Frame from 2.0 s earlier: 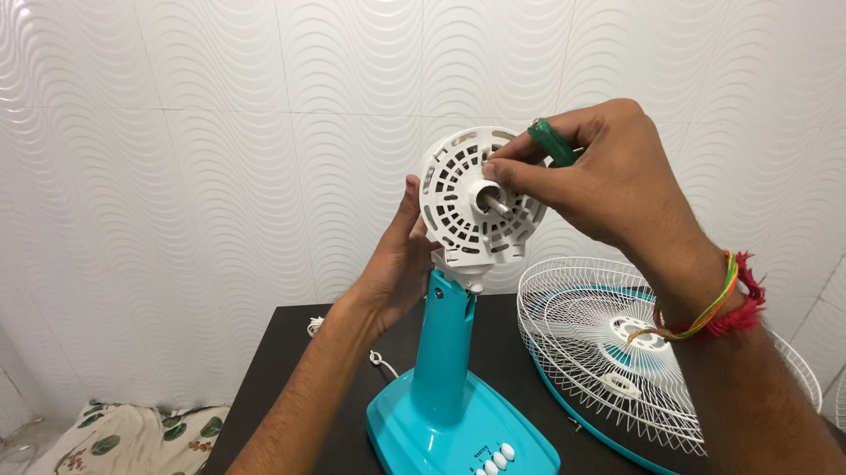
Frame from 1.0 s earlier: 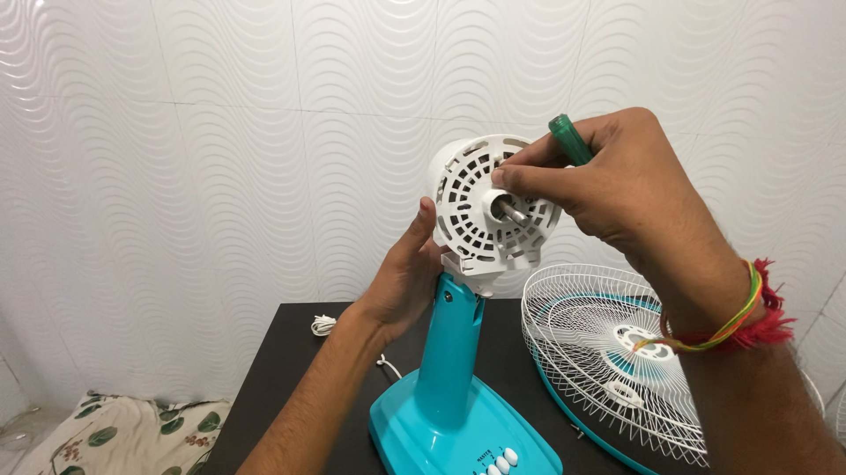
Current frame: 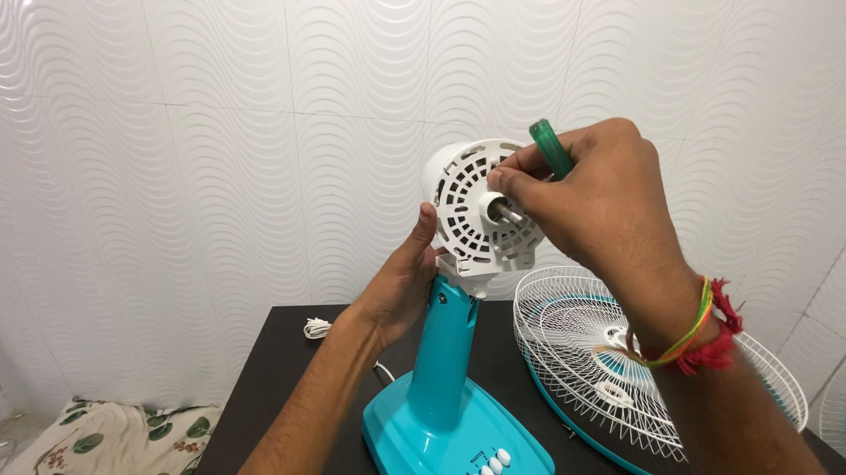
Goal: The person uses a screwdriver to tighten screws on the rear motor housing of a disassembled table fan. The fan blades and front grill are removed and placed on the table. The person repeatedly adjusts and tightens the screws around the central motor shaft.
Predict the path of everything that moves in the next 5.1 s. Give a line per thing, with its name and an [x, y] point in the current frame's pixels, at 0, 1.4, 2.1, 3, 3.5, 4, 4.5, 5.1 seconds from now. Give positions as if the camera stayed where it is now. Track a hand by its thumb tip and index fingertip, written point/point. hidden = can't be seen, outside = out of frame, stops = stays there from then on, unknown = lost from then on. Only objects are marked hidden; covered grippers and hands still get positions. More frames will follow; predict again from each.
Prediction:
green screwdriver: [556, 154] [582, 159] [589, 151] [570, 149] [582, 145] [602, 147] [587, 156] [560, 161]
left hand: [420, 214]/[470, 222] [419, 215]/[463, 217] [424, 213]/[464, 217] [423, 197]/[435, 203] [428, 205]/[443, 204] [424, 203]/[433, 200] [423, 202]/[431, 200] [425, 203]/[439, 205]
right hand: [502, 178]/[517, 175] [506, 182]/[516, 171] [507, 185]/[523, 172] [511, 182]/[523, 166] [513, 175]/[522, 166] [529, 169]/[536, 153] [519, 178]/[522, 159] [507, 174]/[509, 161]

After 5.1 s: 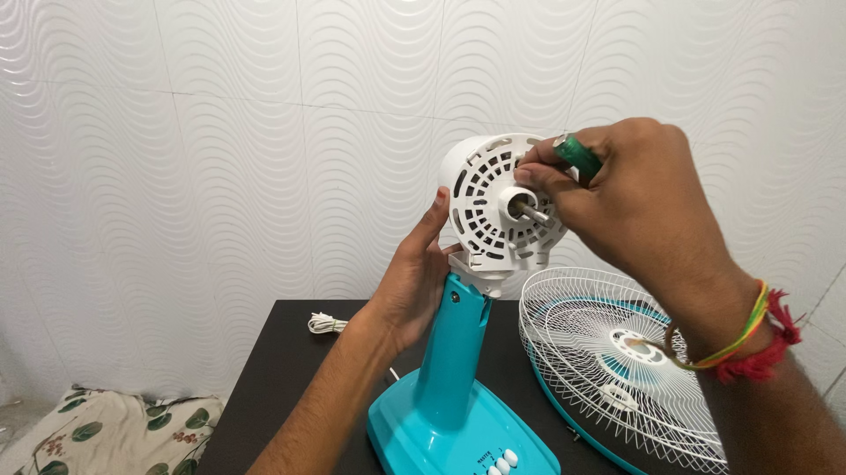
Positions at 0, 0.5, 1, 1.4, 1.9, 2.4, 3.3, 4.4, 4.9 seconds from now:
green screwdriver: [582, 160] [599, 146] [591, 159] [609, 158] [663, 136] [595, 199] [590, 192] [573, 204] [568, 201]
right hand: [526, 172]/[528, 159] [525, 170]/[540, 155] [525, 170]/[532, 156] [533, 170]/[541, 156] [632, 141]/[656, 128] [612, 212]/[644, 172] [592, 200]/[634, 163] [590, 231]/[597, 191] [590, 232]/[601, 189]

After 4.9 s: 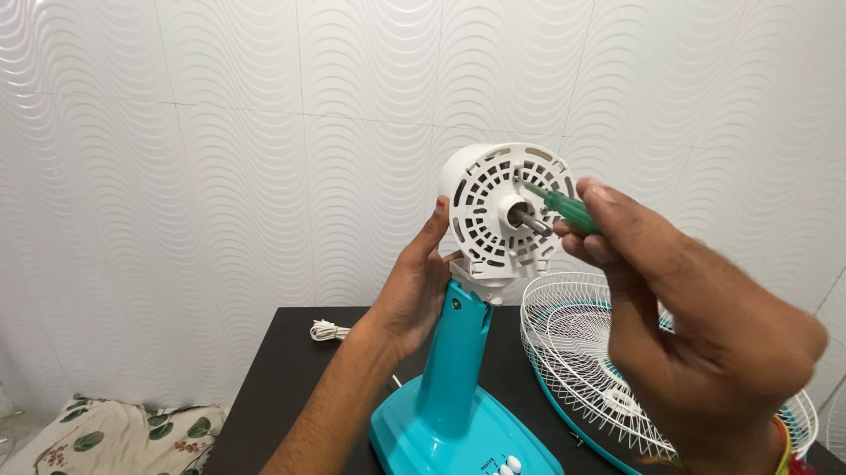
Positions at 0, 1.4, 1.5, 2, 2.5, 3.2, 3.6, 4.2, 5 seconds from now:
green screwdriver: [564, 207] [561, 203] [560, 206] [569, 186] [569, 189] [570, 195] [572, 192] [567, 193] [580, 186]
right hand: [586, 238]/[596, 195] [601, 235]/[604, 198] [587, 233]/[607, 212] [610, 218]/[613, 173] [594, 209]/[602, 164] [604, 230]/[607, 183] [598, 207]/[628, 168] [598, 223]/[611, 184] [617, 212]/[615, 164]

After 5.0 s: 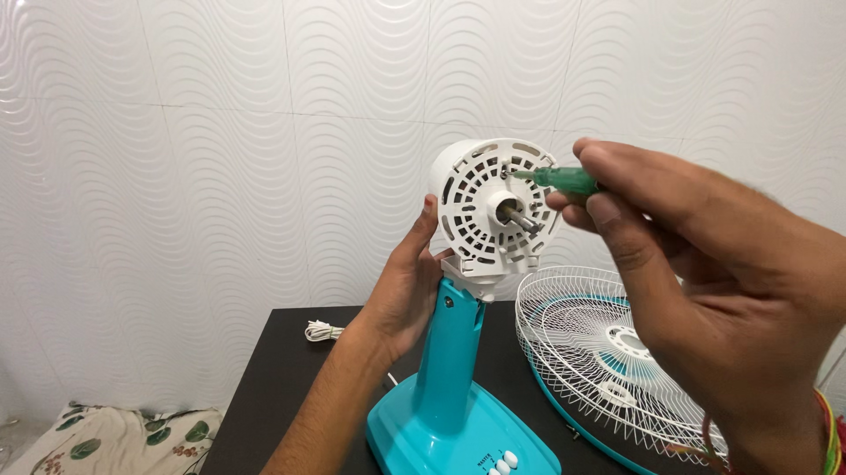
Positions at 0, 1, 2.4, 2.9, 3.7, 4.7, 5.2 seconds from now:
green screwdriver: [562, 179] [721, 244] [598, 431] [595, 428] [640, 431] [630, 355] [583, 301]
small metal screw: hidden hidden [569, 408] [568, 413] [592, 391] [546, 318] [523, 264]
left hand: [428, 210]/[444, 208] [413, 220]/[426, 226] [564, 410]/[563, 401] [564, 416]/[560, 412] [588, 389]/[582, 394] [490, 288]/[433, 259] [483, 250]/[460, 225]
right hand: [599, 204]/[596, 155] [810, 220]/[791, 207] [582, 427]/[583, 416] [573, 421]/[574, 427] [604, 401]/[602, 381] [565, 335]/[565, 311] [531, 278]/[532, 257]

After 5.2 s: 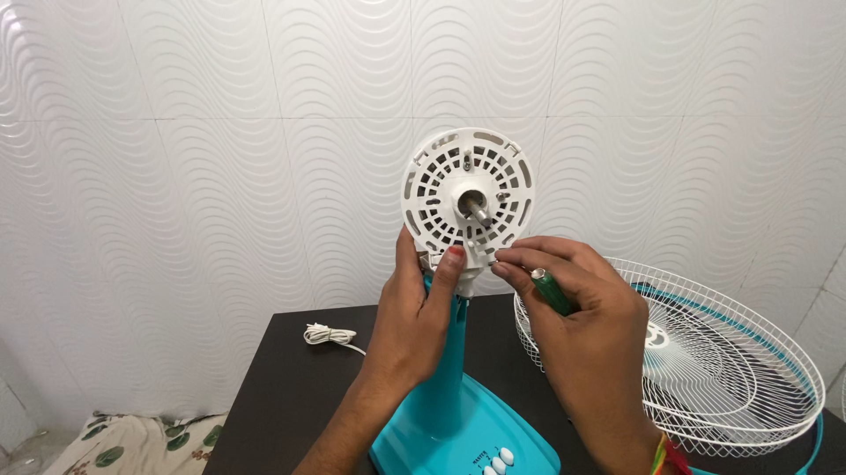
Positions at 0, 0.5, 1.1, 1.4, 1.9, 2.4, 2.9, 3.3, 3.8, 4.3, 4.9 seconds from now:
green screwdriver: [554, 294] [546, 284] [546, 285] [535, 268] [536, 247] [539, 231] [541, 225] [532, 249] [519, 245] [530, 230] [526, 243]
small metal screw: [493, 261] [487, 253] [482, 246] [473, 241] [469, 233] stops
left hand: [451, 250]/[436, 226] [454, 253]/[432, 222] [456, 250]/[401, 197] [461, 250]/[402, 193] [461, 260]/[397, 203] [461, 258]/[398, 202] [461, 261]/[397, 209] [462, 261]/[397, 206] [465, 261]/[398, 203] [463, 264]/[397, 206] [466, 258]/[396, 200]
right hand: [502, 275]/[502, 253] [499, 265]/[499, 247] [493, 260]/[498, 239] [475, 249]/[483, 233] [473, 234]/[487, 229] [473, 234]/[490, 237] [476, 238]/[490, 242] [490, 246]/[487, 240] [482, 237]/[483, 225] [476, 232]/[486, 236] [478, 238]/[489, 226]

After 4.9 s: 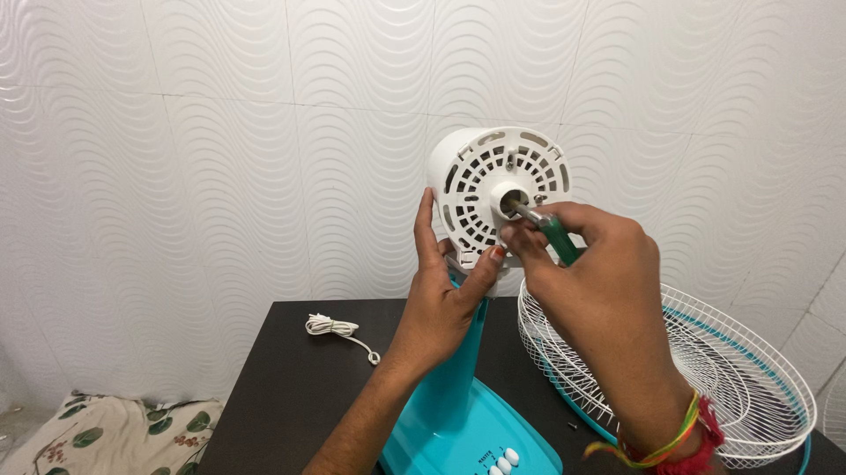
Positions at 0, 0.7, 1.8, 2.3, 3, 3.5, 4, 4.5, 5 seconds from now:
green screwdriver: [560, 241] [561, 269] [558, 273] [565, 286] [544, 283] [547, 285] [547, 284] [552, 294] [540, 295]
right hand: [514, 233]/[523, 222] [514, 251]/[516, 227] [531, 249]/[519, 227] [511, 250]/[523, 226] [507, 247]/[518, 222] [509, 255]/[510, 230] [511, 266]/[508, 236] [520, 274]/[516, 247] [514, 277]/[508, 247]

